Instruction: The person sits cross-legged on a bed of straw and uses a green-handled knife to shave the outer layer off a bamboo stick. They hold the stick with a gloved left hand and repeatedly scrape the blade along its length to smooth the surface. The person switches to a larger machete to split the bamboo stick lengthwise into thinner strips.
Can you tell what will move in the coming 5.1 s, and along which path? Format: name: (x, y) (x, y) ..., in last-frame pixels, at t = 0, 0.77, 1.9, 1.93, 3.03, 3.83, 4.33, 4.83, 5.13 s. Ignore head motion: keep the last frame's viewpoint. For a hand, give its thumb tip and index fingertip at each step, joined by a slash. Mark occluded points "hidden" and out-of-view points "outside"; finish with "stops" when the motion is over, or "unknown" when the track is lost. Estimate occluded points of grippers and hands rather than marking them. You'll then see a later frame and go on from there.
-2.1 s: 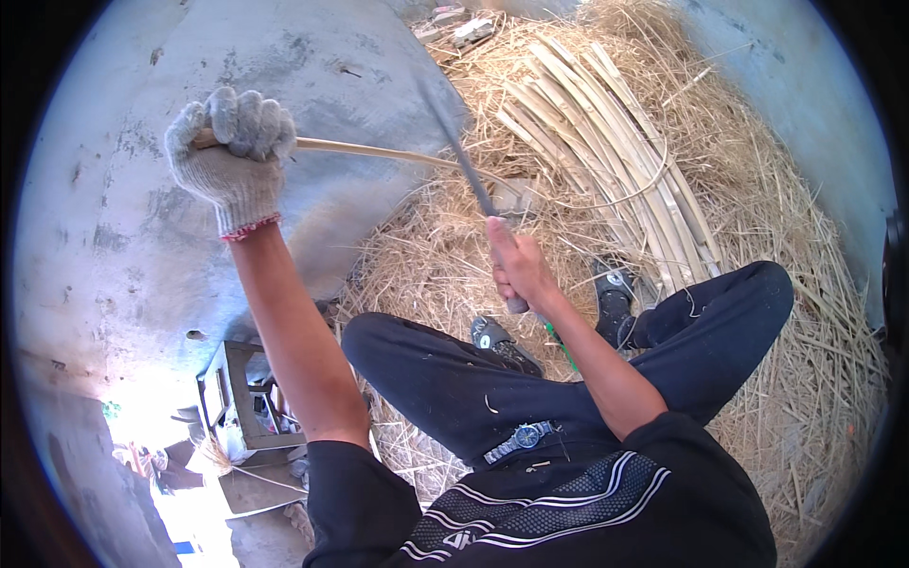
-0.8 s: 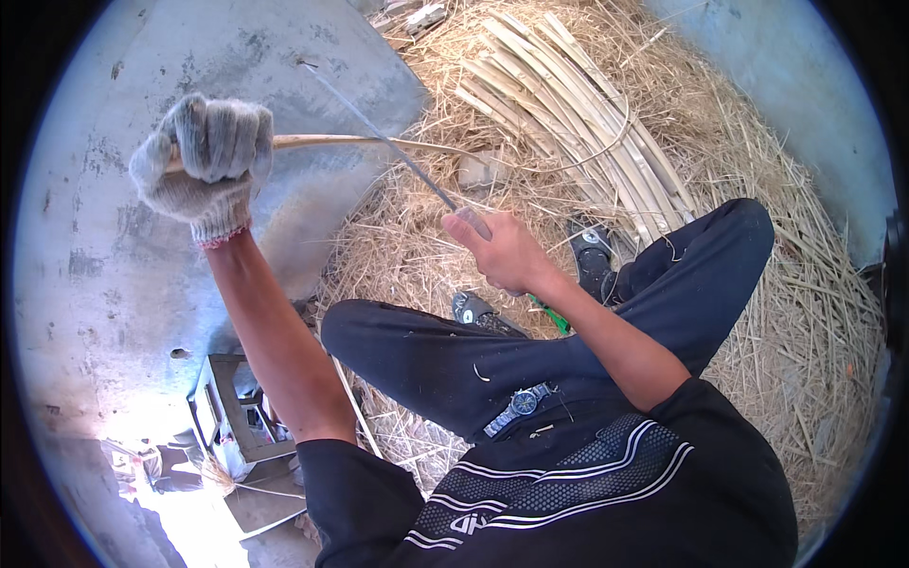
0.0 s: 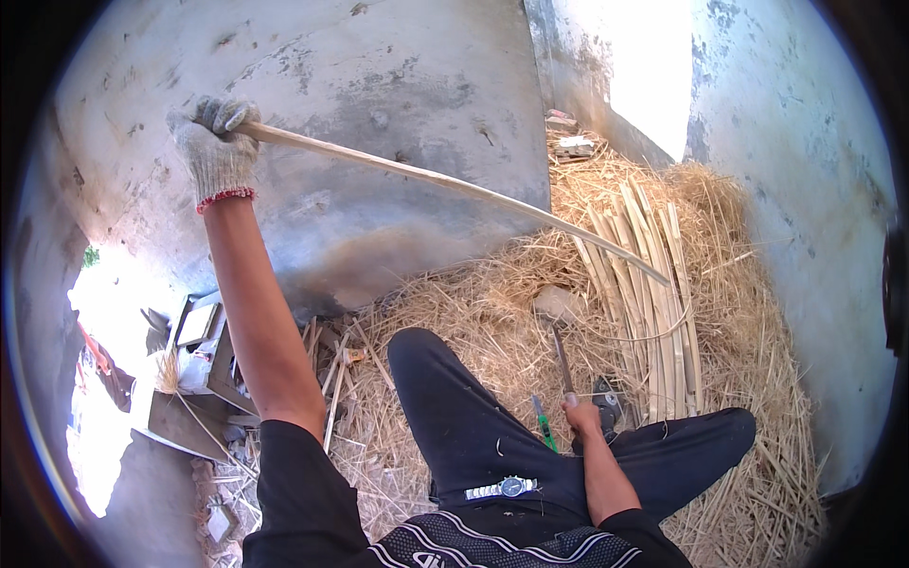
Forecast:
long bamboo strip: (454, 185) (510, 296) (461, 268) (459, 271) (478, 276) (467, 284) (483, 252) (450, 282) (422, 334)
left hand: (169, 120)/(200, 122) (239, 164)/(263, 154) (431, 234)/(444, 219) (427, 231)/(440, 216) (497, 290)/(494, 267) (324, 244)/(281, 247) (386, 201)/(425, 235) (339, 286)/(369, 294) (330, 364)/(361, 368)
right hand: (562, 402)/(578, 410) (740, 378)/(702, 361) (578, 414)/(566, 399) (572, 418)/(560, 402) (556, 411)/(546, 403) (609, 320)/(623, 319) (577, 354)/(593, 352) (565, 432)/(568, 430) (549, 434)/(554, 434)

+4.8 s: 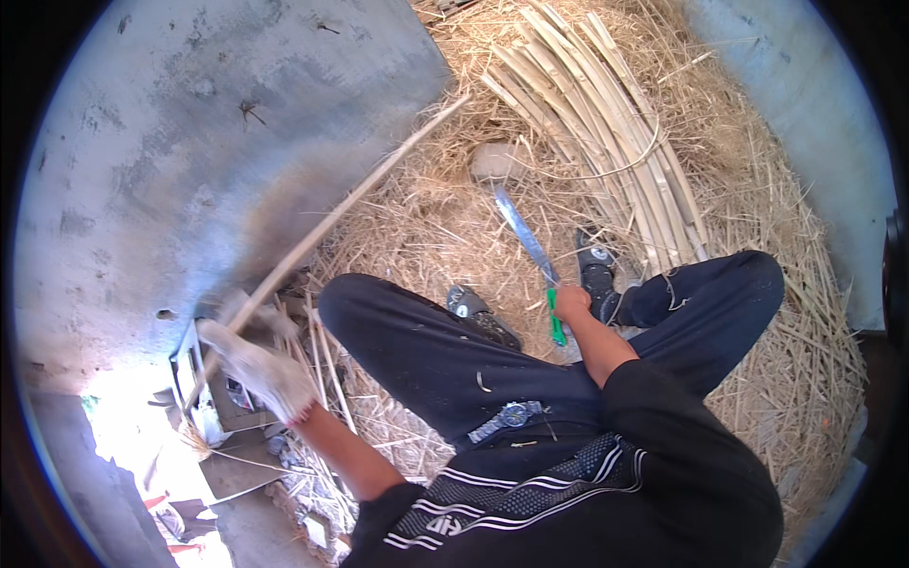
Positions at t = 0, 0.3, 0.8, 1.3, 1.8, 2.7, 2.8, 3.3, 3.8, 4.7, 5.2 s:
long bamboo strip: (320, 230) (330, 299) (405, 280) (364, 363) (394, 359) (442, 373) (460, 366) (480, 380) (477, 361) (477, 377) (482, 401)
green-handled utility knife: (555, 312) (544, 302) (457, 182) (312, 416) outside (644, 165) (517, 362) (544, 261) (495, 416) (496, 429) (504, 418)
left hand: (201, 329)/(245, 301) (260, 392)/(291, 374) (312, 404)/(340, 385) (345, 427)/(308, 374) (396, 384)/(431, 362) (442, 384)/(460, 411) (453, 372)/(470, 404) (465, 387)/(476, 439) (452, 368)/(464, 418) (453, 375)/(458, 437) (460, 403)/(469, 461)
right hand: (559, 300)/(562, 297) (544, 307)/(549, 304) (477, 157)/(454, 162) (361, 332)/(347, 344) (464, 370)/(467, 329) (640, 151)/(637, 160) (565, 263)/(563, 256) (537, 225)/(559, 217) (495, 379)/(531, 348) (501, 376)/(538, 350) (616, 150)/(628, 168)

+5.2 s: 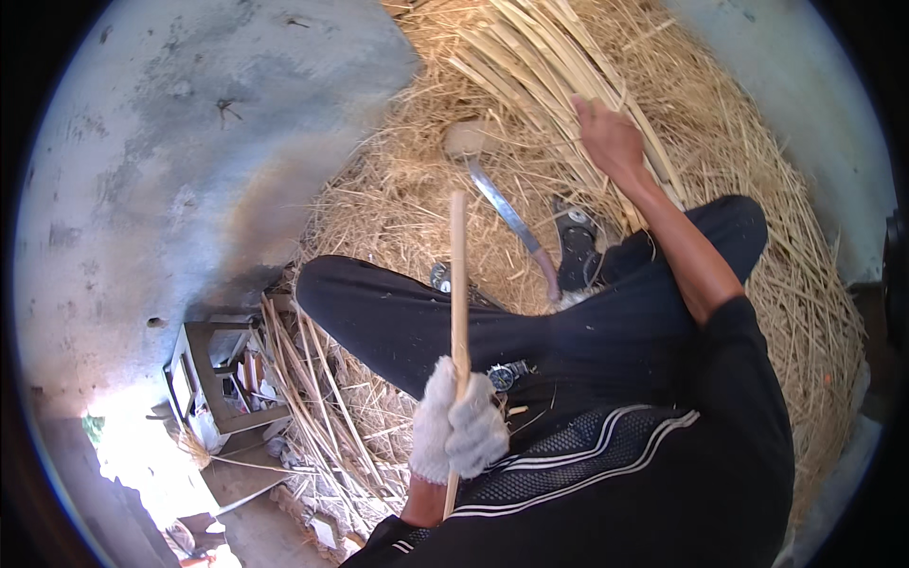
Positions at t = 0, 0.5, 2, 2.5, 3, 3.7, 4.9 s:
long bamboo strip: (460, 352) (451, 321) (469, 347) (450, 330) (442, 343) (425, 333) (427, 331)
green-handled utility knife: (481, 303) (486, 304) hidden (486, 300) (476, 302) (463, 304) (466, 294)
left hand: (438, 357)/(452, 418) (441, 329)/(474, 355) (447, 354)/(462, 405) (428, 333)/(444, 382) (424, 345)/(443, 387) (406, 333)/(446, 346) (422, 336)/(458, 349)
right hand: (576, 105)/(590, 123) (477, 325)/(510, 301) (559, 98)/(572, 121) (477, 320)/(510, 293) (531, 80)/(553, 95) (473, 316)/(481, 299) (453, 318)/(481, 287)

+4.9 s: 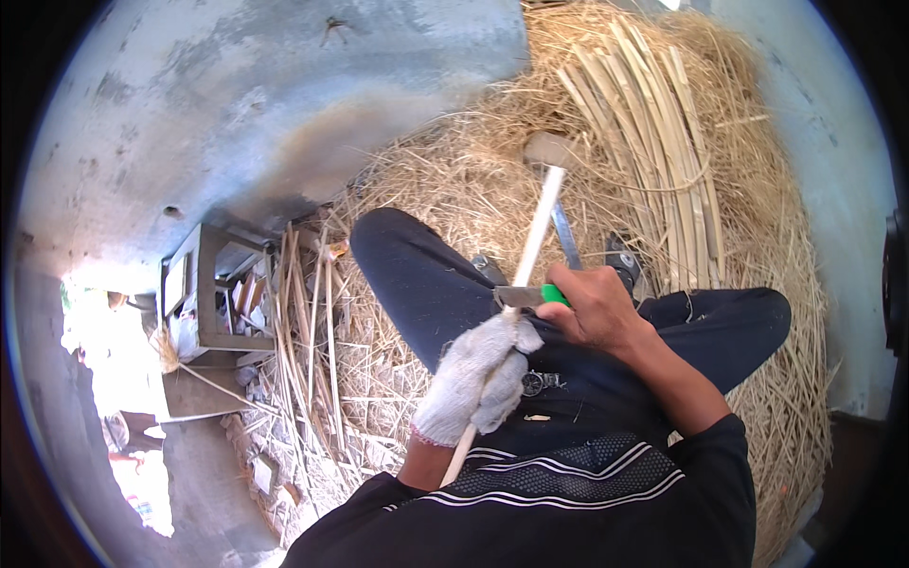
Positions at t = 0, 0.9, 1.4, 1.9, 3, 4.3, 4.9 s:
long bamboo strip: (508, 315) (509, 305) (529, 312) (499, 311) (510, 324) (559, 363) (515, 316)
green-handled utility knife: (547, 294) (638, 184) (568, 287) (624, 199) (558, 321) (624, 150) (545, 311)
left hand: (503, 319)/(531, 342) (502, 302)/(526, 338) (523, 313)/(537, 353) (493, 316)/(515, 346) (483, 317)/(489, 386) (536, 362)/(523, 427) (513, 325)/(517, 363)
right hand: (531, 312)/(560, 293) (632, 190)/(631, 204) (545, 304)/(578, 287) (617, 204)/(619, 221) (549, 336)/(577, 316) (607, 152)/(626, 187) (532, 331)/(565, 314)

